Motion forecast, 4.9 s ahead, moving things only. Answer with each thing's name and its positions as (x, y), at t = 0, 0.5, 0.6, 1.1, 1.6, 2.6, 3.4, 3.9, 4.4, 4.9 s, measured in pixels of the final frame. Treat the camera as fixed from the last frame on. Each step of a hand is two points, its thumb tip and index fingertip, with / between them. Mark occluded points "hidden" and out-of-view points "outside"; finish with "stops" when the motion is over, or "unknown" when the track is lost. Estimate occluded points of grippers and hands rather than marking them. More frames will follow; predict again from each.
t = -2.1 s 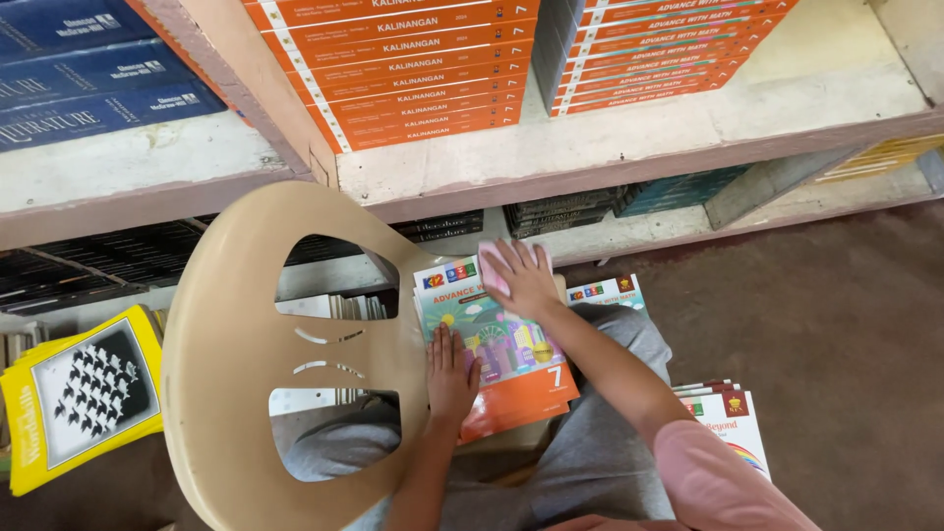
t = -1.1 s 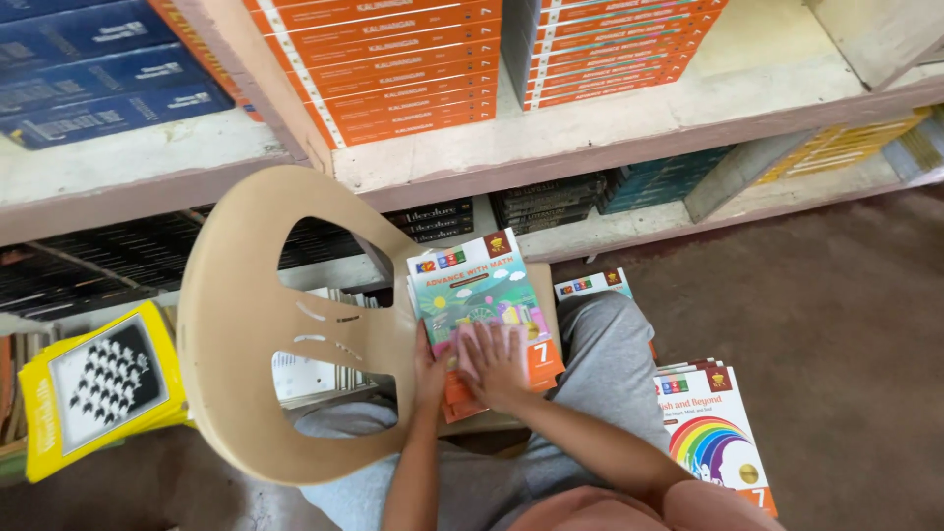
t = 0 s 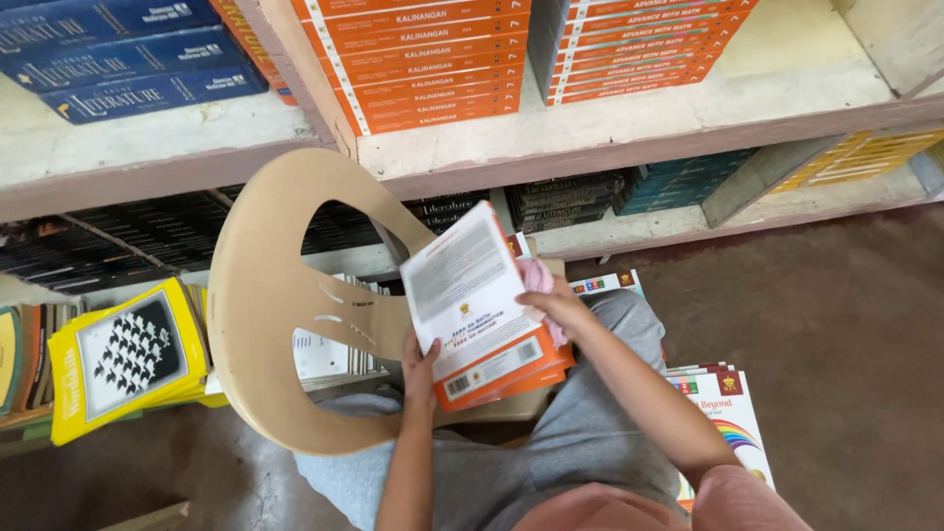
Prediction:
pink cleaning cloth: (538, 286) (527, 304) (516, 318) (495, 233) (526, 300) (451, 282) (485, 258) (499, 289) (519, 293) (502, 226)
orange and teal Advance with Math textbook: (478, 305) (492, 304) stops
left hand: (439, 340)/(420, 326) (475, 333)/(442, 309) (480, 332)/(444, 312) (482, 330)/(448, 313) (475, 326)/(447, 305) (464, 326)/(431, 309) (483, 322)/(458, 299) stops
right hand: (514, 300)/(516, 283) (532, 325)/(522, 286) (502, 353)/(498, 307) (480, 258)/(477, 225) (512, 325)/(505, 289) (444, 308)/(436, 274) (470, 283)/(462, 253) (483, 312)/(477, 280) (504, 318)/(495, 283) (483, 245)/(482, 216)

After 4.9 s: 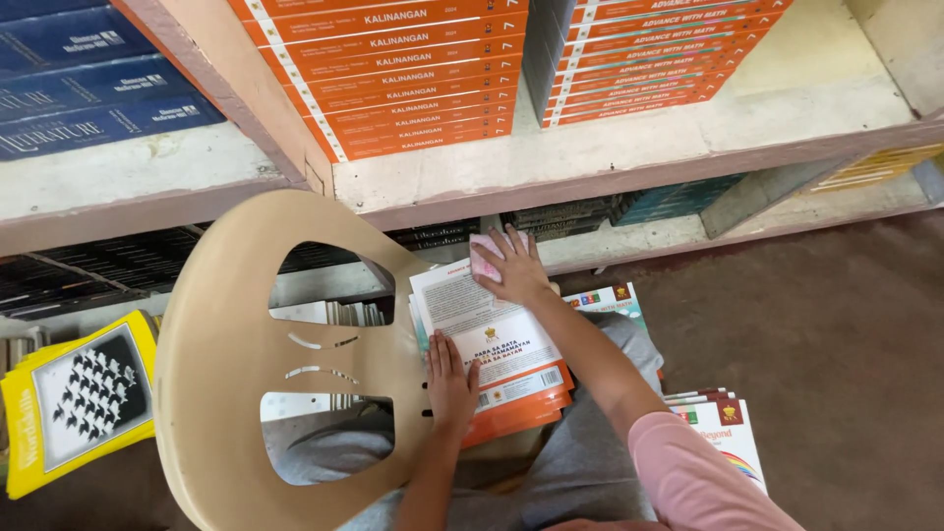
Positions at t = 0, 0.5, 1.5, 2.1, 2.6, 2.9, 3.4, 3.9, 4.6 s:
pink cleaning cloth: (494, 258) (524, 351) (469, 272) (496, 373) (438, 288) (441, 298) (519, 359) (511, 243) (571, 329)
left hand: (478, 360)/(449, 337) (478, 362)/(449, 339) (476, 360)/(448, 337) (468, 373)/(438, 343) (473, 367)/(438, 341) (459, 366)/(422, 345) (482, 374)/(458, 342) (479, 369)/(469, 341) (500, 373)/(483, 351)
right hand: (474, 279)/(473, 247) (509, 374)/(501, 339) (451, 295)/(448, 267) (482, 402)/(469, 371) (426, 311)/(414, 284) (423, 323)/(415, 290) (499, 381)/(498, 344) (492, 254)/(530, 229) (553, 336)/(559, 340)

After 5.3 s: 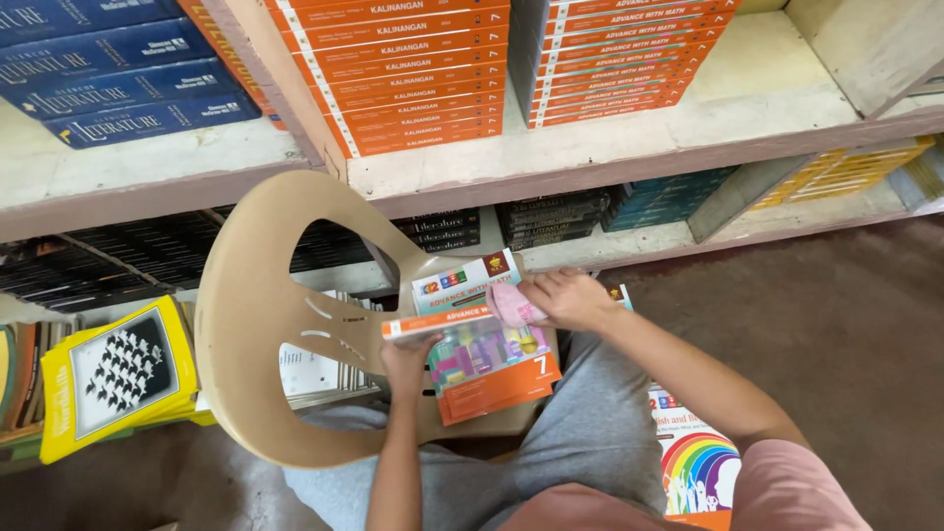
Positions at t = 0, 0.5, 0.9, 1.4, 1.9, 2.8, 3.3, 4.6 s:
pink cleaning cloth: (513, 304) (524, 287) (454, 315) (410, 340) (535, 283) (469, 316) (535, 292) (543, 269)
orange and teal Advance with Math textbook: (472, 319) (479, 318) (490, 308) (492, 304) (482, 316) (492, 314) (487, 320) (478, 311)
left hand: (451, 341)/(413, 322) (453, 349)/(426, 340) (457, 352)/(439, 338) (447, 358)/(436, 335) (458, 362)/(439, 344) (455, 362)/(436, 343) (461, 359)/(442, 345) (436, 326)/(410, 315)
right hand: (524, 318)/(524, 281) (529, 307)/(532, 265) (459, 332)/(462, 294) (421, 354)/(425, 315) (528, 308)/(541, 264) (472, 336)/(480, 294) (527, 311)/(542, 273) (554, 288)/(550, 252)

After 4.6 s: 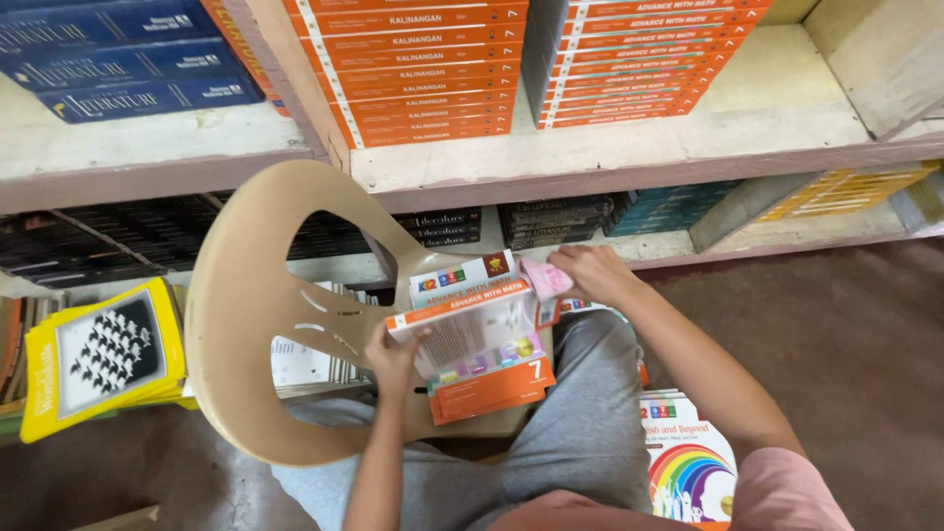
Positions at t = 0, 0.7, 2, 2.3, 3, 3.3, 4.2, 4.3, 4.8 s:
pink cleaning cloth: (546, 279) (530, 307) (508, 269) (531, 315) (479, 283) (473, 318) (474, 327) (495, 315) (535, 337)
orange and teal Advance with Math textbook: (478, 319) (482, 309) (485, 305) (489, 306) stops
left hand: (434, 333)/(408, 320) (445, 349)/(430, 333) (480, 370)/(423, 324) (482, 371)/(425, 324) (491, 365)/(427, 328) (488, 373)/(431, 326) (467, 352)/(435, 320) (468, 350)/(434, 320) (457, 345)/(433, 320)
right hand: (555, 298)/(553, 262) (537, 318)/(536, 291) (488, 292)/(487, 262) (510, 333)/(514, 300) (459, 297)/(461, 264) (455, 338)/(450, 305) (463, 353)/(453, 316) (477, 343)/(470, 304) (510, 375)/(511, 324)

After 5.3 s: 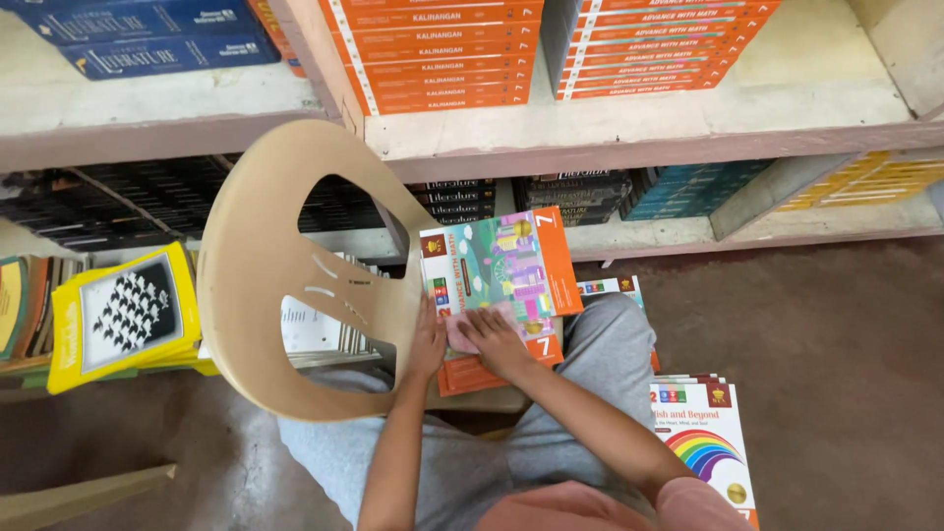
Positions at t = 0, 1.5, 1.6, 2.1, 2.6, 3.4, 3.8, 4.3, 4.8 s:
pink cleaning cloth: (479, 327) (493, 352) stops
orange and teal Advance with Math textbook: (499, 271) (495, 259) (496, 256) (504, 275) (555, 258) outside outside outside outside
left hand: (442, 319)/(434, 298) (476, 324)/(442, 281) (474, 323)/(441, 283) (475, 331)/(443, 294) (515, 323)/(475, 271) (654, 98)/(614, 22) outside outside outside
right hand: (482, 354)/(459, 323) (531, 313)/(534, 271) (532, 310)/(536, 268) (551, 311)/(551, 268) (603, 309)/(614, 260) (773, 100)/(817, 32) outside outside outside

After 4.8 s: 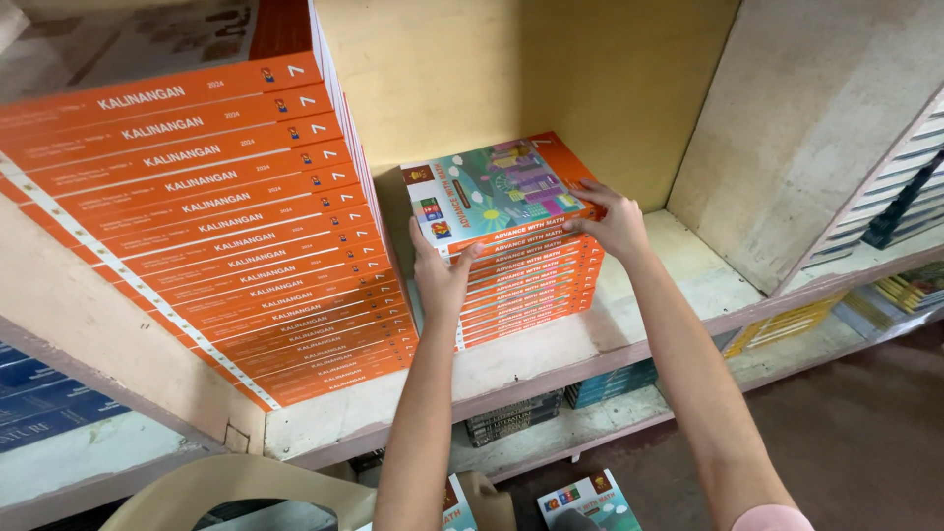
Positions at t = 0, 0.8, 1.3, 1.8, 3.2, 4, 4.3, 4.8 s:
pink cleaning cloth: outside outside outside outside outside outside outside (416, 508)
orange and teal Advance with Math textbook: (501, 192) (498, 203) (507, 231) hidden hidden hidden hidden hidden
orange and teal Advance with Math textbook: (456, 510) (456, 510) (456, 510) (456, 510) outside outside outside outside
left hand: (485, 241)/(416, 215) (475, 288)/(435, 244) (454, 393)/(411, 342) outside/(381, 527) outside outside outside outside
right hand: (561, 228)/(570, 192) (533, 263)/(556, 206) (479, 404)/(481, 331) outside outside outside outside outside/(379, 507)

